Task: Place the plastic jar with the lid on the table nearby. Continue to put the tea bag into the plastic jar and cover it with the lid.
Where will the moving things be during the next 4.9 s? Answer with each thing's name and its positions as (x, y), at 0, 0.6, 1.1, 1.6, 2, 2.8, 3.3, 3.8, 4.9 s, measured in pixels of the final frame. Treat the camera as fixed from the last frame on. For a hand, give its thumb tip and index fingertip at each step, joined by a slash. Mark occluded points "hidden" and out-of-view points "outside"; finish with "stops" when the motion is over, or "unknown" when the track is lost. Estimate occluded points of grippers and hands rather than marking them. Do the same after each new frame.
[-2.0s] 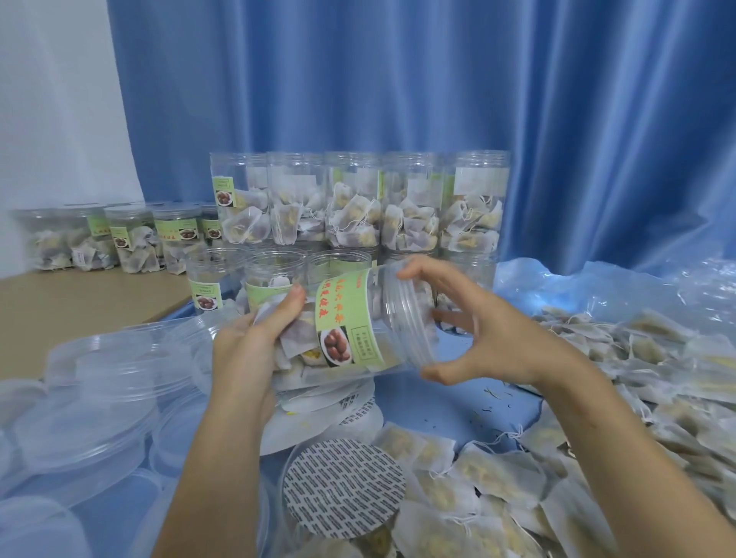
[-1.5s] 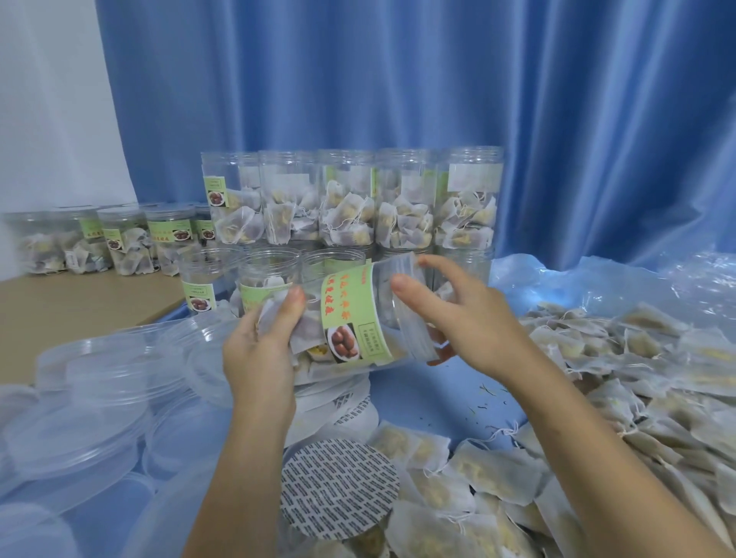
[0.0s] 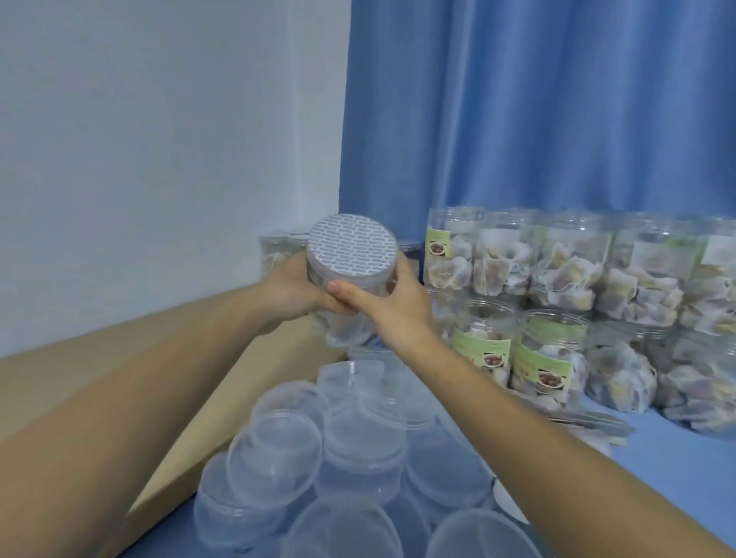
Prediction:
clear plastic jar of tea bags with green label: (350, 293) (355, 288) (397, 279) (387, 276) stops
clear plastic lid with printed liner: (352, 247) (355, 257) (397, 252) (388, 250) stops
clear plastic jar of tea bags with green label: (549, 361) (549, 361) (549, 361) (549, 361) (549, 361) (549, 361) (549, 361) (549, 361) (713, 451)
left hand: (351, 316)/(360, 266) (345, 292)/(349, 276) (371, 287)/(373, 274) (371, 293)/(367, 282) (366, 291)/(367, 272) (438, 324)/(451, 319) (646, 389)/(677, 391) (618, 377)/(637, 365) (645, 417)/(633, 396)
right hand: (329, 287)/(368, 244) (340, 265)/(371, 262) (381, 256)/(421, 264) (377, 258)/(414, 270) (374, 274)/(368, 274) (434, 305)/(411, 308) (671, 368)/(633, 364) (583, 356)/(579, 322) (714, 428)/(723, 406)

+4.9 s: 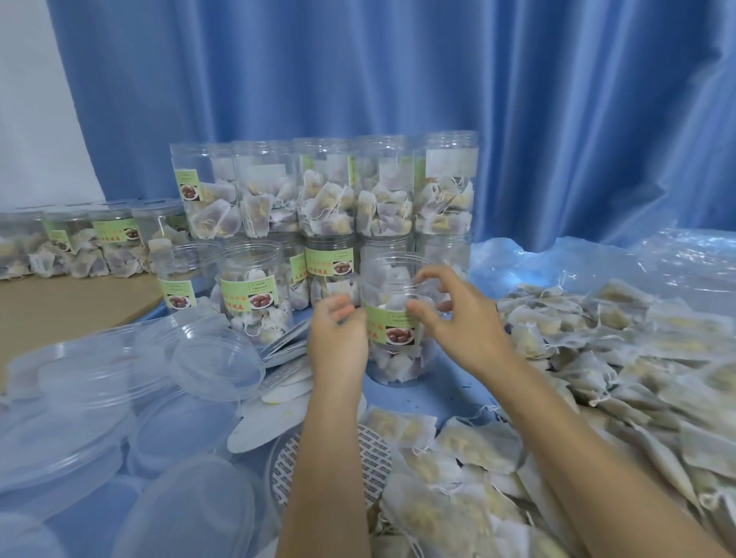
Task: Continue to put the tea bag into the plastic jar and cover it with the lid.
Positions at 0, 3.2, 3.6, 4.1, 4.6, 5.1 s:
clear plastic jar of tea bags with green label: (397, 321) (346, 336) (346, 336) (346, 336) (347, 332) (355, 336)
clear plastic lid: (217, 365) (235, 281) (303, 260) (383, 208) (357, 248) (359, 279)
round white seal liner with printed back: hidden (281, 270) (298, 261) (380, 208) (353, 247) (353, 276)
left hand: (361, 310)/(353, 295) (223, 288)/(222, 280) (285, 263)/(272, 240) (284, 293)/(283, 290) (324, 304)/(329, 288) (329, 328)/(336, 280)
right hand: (404, 302)/(409, 282) (313, 253)/(308, 232) (310, 263)/(329, 208) (391, 225)/(370, 168) (335, 252)/(335, 229) (330, 321)/(321, 261)

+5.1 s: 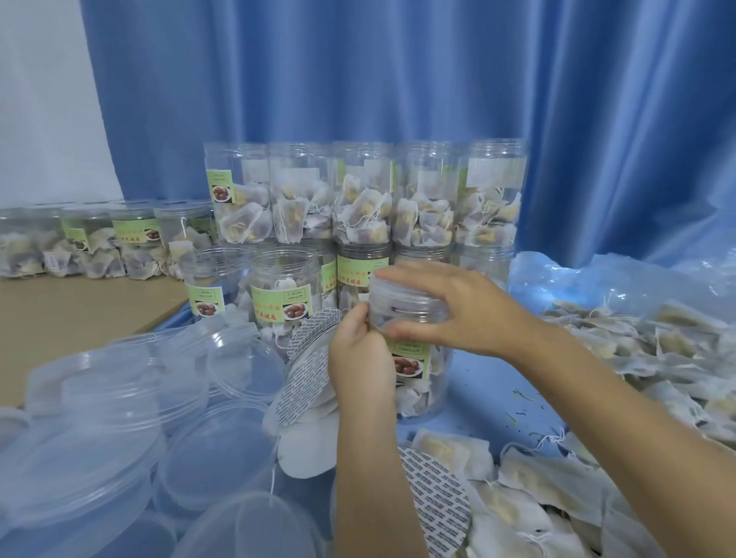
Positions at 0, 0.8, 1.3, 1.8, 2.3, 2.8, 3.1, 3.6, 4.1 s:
clear plastic jar of tea bags with green label: (409, 352) (400, 274) (392, 308) (390, 300) (394, 287) (420, 255) (239, 256) outside outside
clear plastic lid: (408, 290) (475, 251) (467, 299) (460, 293) (440, 254) (439, 210) (252, 186) outside outside
round white seal liner with printed back: (408, 286) hidden hidden hidden (451, 249) (453, 201) (247, 170) outside outside
left hand: (379, 343)/(389, 290) (343, 267)/(343, 278) (328, 272)/(337, 297) (336, 279)/(340, 289) (325, 280)/(341, 290) (456, 293)/(404, 232) (277, 295)/(219, 194) outside outside
right hand: (385, 335)/(372, 269) (498, 225)/(467, 207) (474, 356)/(449, 252) (462, 274)/(442, 239) (438, 309)/(466, 216) (427, 257)/(459, 201) (233, 264)/(276, 163) outside outside

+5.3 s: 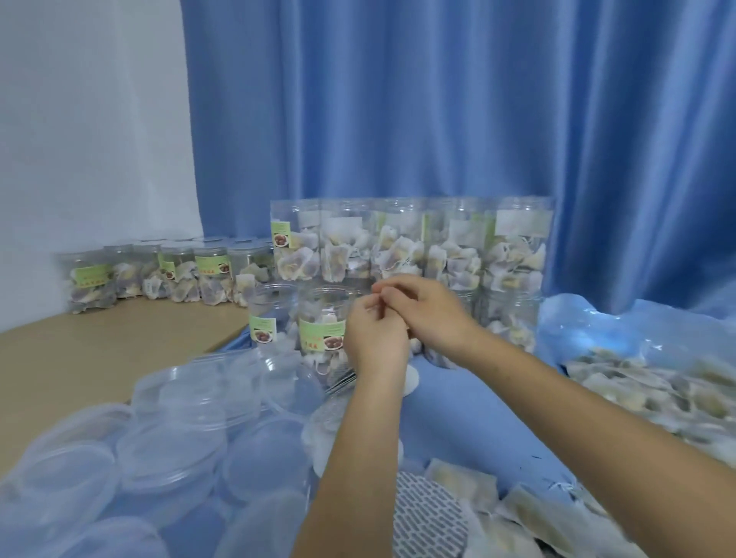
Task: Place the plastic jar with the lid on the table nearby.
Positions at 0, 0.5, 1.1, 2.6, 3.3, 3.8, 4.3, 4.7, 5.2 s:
clear plastic jar of tea bags with green label: (327, 328) (327, 328) (346, 280) (427, 369) (406, 383) stops
clear plastic lid: hidden hidden hidden hidden hidden (255, 460) (286, 382) (304, 336) (338, 365)
round white seal liner with printed back: hidden hidden hidden hidden hidden (341, 375) (359, 353) (360, 336) (340, 365)
left hand: (388, 304)/(395, 299) (308, 314)/(299, 319) (329, 326)/(317, 322) (397, 344)/(366, 322) (308, 348)/(301, 337) (312, 425)/(297, 416) (255, 346)/(257, 353) (288, 345)/(292, 361) unknown
right hand: (384, 288)/(368, 289) (327, 316)/(335, 278) (357, 278)/(369, 261) (437, 403)/(441, 399) (338, 395)/(342, 387) (361, 368)/(368, 384) (377, 352)/(374, 347) (391, 330)/(377, 327) (343, 361)/(346, 367)

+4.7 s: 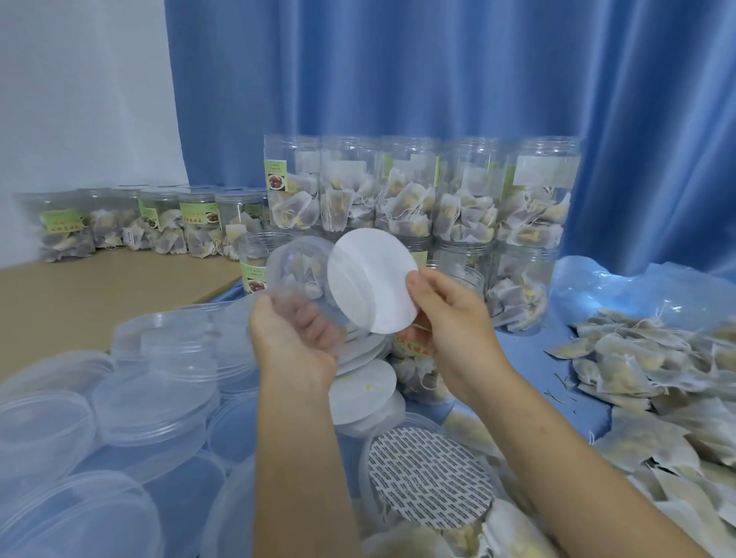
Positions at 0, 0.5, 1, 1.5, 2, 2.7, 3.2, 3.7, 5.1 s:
clear plastic jar of tea bags with green label: (435, 328) (435, 328) (435, 328) (435, 328) (435, 328) (454, 305) (390, 270) (388, 286) (304, 253)
clear plastic lid: (308, 280) (340, 310) (336, 301) (387, 279) (434, 277) (455, 256) (442, 256) (450, 282) (313, 205)
round white seal liner with printed back: (373, 281) (352, 310) (349, 301) (404, 277) (431, 268) (467, 251) hidden hidden (270, 171)
right hand: (408, 275)/(393, 271) (356, 307)/(358, 313) (359, 287)/(339, 294) (369, 329)/(391, 233) (398, 275)/(425, 244) (432, 277)/(461, 221) (491, 232)/(452, 225) (461, 304)/(457, 202) (223, 267)/(300, 164)

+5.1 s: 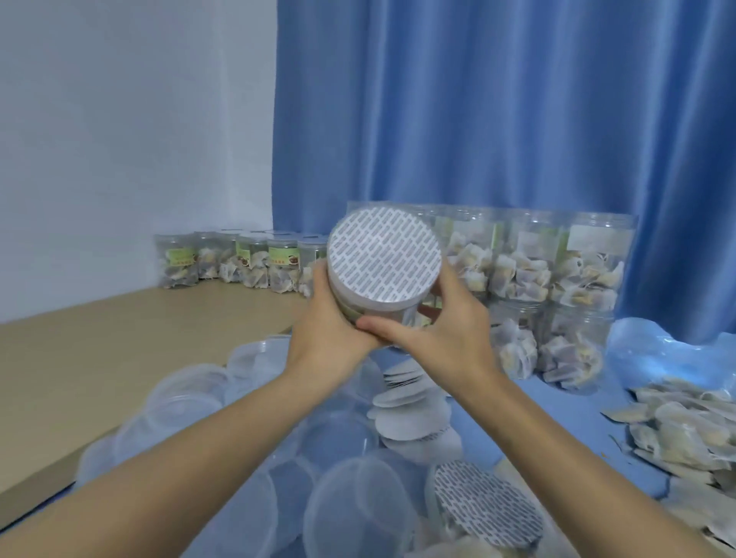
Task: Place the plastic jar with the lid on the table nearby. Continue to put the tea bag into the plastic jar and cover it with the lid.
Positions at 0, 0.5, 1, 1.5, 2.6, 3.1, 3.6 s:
clear plastic jar of tea bags with green label: (381, 301) (166, 309) (167, 359) (212, 263) stops
clear plastic lid: (384, 258) (180, 254) (171, 300) (211, 238) stops
round white seal liner with printed back: (384, 254) (86, 247) (90, 291) hidden hidden hidden hidden
left hand: (410, 328)/(350, 249) (109, 344)/(78, 292) (105, 362)/(76, 328) (172, 337)/(173, 303) (398, 312)/(407, 294) (389, 294)/(374, 304) (359, 323)/(362, 329)
right hand: (356, 321)/(404, 249) (43, 316)/(132, 254) (60, 334)/(133, 314) (188, 320)/(202, 289) (427, 302)/(432, 253) (374, 300)/(380, 275) (352, 301)/(358, 293)

